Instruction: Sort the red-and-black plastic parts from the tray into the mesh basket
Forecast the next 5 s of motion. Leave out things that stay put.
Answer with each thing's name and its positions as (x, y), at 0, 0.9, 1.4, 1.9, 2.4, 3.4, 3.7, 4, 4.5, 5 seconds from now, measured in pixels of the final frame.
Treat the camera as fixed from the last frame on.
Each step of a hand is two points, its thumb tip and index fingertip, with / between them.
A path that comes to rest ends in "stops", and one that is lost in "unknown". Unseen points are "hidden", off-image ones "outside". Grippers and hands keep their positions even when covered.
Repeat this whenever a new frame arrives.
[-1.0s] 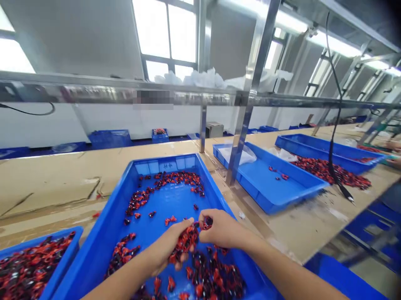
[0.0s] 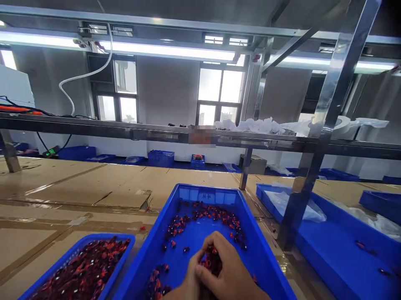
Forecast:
large handful of red-and-black plastic parts: (212, 262) (210, 267) (208, 267) (204, 263) (206, 266) (205, 263) (207, 266) (210, 277) stops
small bunch of red-and-black plastic parts: hidden hidden (240, 257) (232, 246) (230, 255) (234, 247) (230, 247) (226, 253) (227, 260) (229, 250)
left hand: (213, 245)/(216, 256) (209, 239)/(218, 258) (208, 235)/(214, 254) (205, 230)/(217, 245) (207, 232)/(218, 248) (206, 232)/(216, 244) (207, 233)/(219, 249) (211, 239)/(224, 262) unknown
right hand: (206, 269)/(204, 255) (225, 250)/(213, 247) (230, 266)/(232, 267) (214, 242)/(214, 237) (220, 246)/(226, 258) (218, 250)/(216, 238) (225, 235)/(225, 243) (208, 251)/(210, 253) (213, 256)/(209, 249) (211, 252)/(214, 254)

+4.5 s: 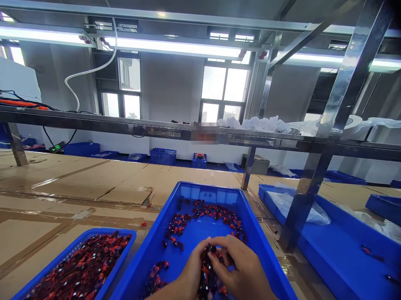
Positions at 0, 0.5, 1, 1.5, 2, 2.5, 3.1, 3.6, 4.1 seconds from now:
large handful of red-and-black plastic parts: (211, 276) (213, 277) (212, 271) (208, 264) (202, 259) (204, 260) (205, 261) (204, 263) (202, 262)
small bunch of red-and-black plastic parts: (229, 260) (231, 250) (232, 251) (240, 237) (230, 252) (237, 249) (251, 265) (242, 265) (229, 255)
right hand: (214, 255)/(210, 248) (211, 251)/(215, 253) (220, 231)/(222, 247) (238, 223)/(232, 232) (212, 255)/(209, 247) (228, 227)/(228, 239) (238, 247)/(247, 265) (222, 238)/(222, 252) (212, 253)/(211, 258)

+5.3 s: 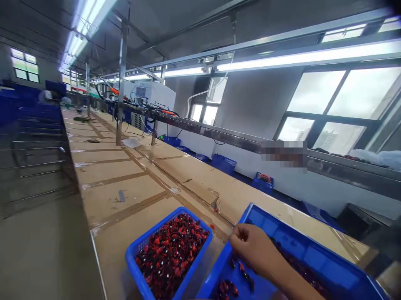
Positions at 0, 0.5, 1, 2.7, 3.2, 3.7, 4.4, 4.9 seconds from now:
small bunch of red-and-black plastic parts: (242, 236) (153, 241) hidden hidden hidden hidden hidden hidden
right hand: (233, 237)/(239, 246) (152, 247)/(154, 253) outside/(321, 296) outside outside outside outside outside

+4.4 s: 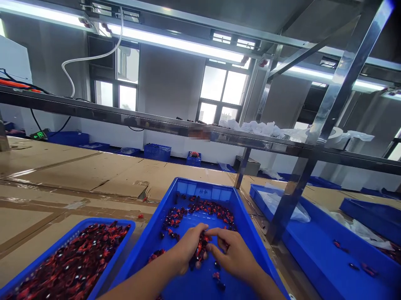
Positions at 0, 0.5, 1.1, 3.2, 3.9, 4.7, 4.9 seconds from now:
small bunch of red-and-black plastic parts: hidden (228, 239) (229, 237) (230, 231) (225, 238) (219, 249) (219, 250)
right hand: (211, 246)/(207, 238) (213, 234)/(211, 235) (217, 232)/(213, 235) (230, 223)/(226, 230) (211, 236)/(207, 227) (204, 244)/(198, 235) (207, 243)/(197, 230)

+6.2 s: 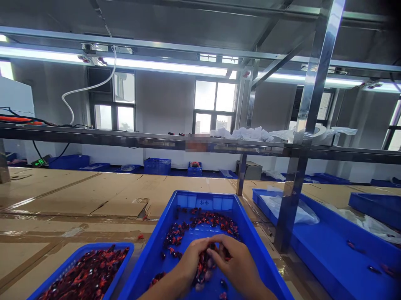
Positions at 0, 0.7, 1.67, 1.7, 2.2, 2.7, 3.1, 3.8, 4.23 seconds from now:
large handful of red-and-black plastic parts: (203, 265) (198, 256) (200, 261) (200, 261) (201, 259) (201, 262) (201, 260) (200, 267) (202, 268)
small bunch of red-and-black plastic parts: (224, 253) (214, 266) (224, 259) (224, 260) (231, 248) (225, 244) (227, 243) (229, 252) (227, 249)
left hand: (213, 236)/(217, 255) (190, 222)/(204, 244) (209, 229)/(212, 238) (209, 229)/(212, 240) (210, 230)/(214, 236) (210, 231)/(213, 228) (206, 226)/(212, 226) (214, 234)/(212, 240) (209, 231)/(208, 251)
right hand: (211, 251)/(207, 243) (198, 276)/(196, 259) (212, 255)/(211, 251) (213, 255)/(211, 251) (229, 231)/(227, 240) (211, 241)/(214, 241) (216, 238)/(212, 233) (221, 231)/(215, 233) (215, 246)/(208, 239)

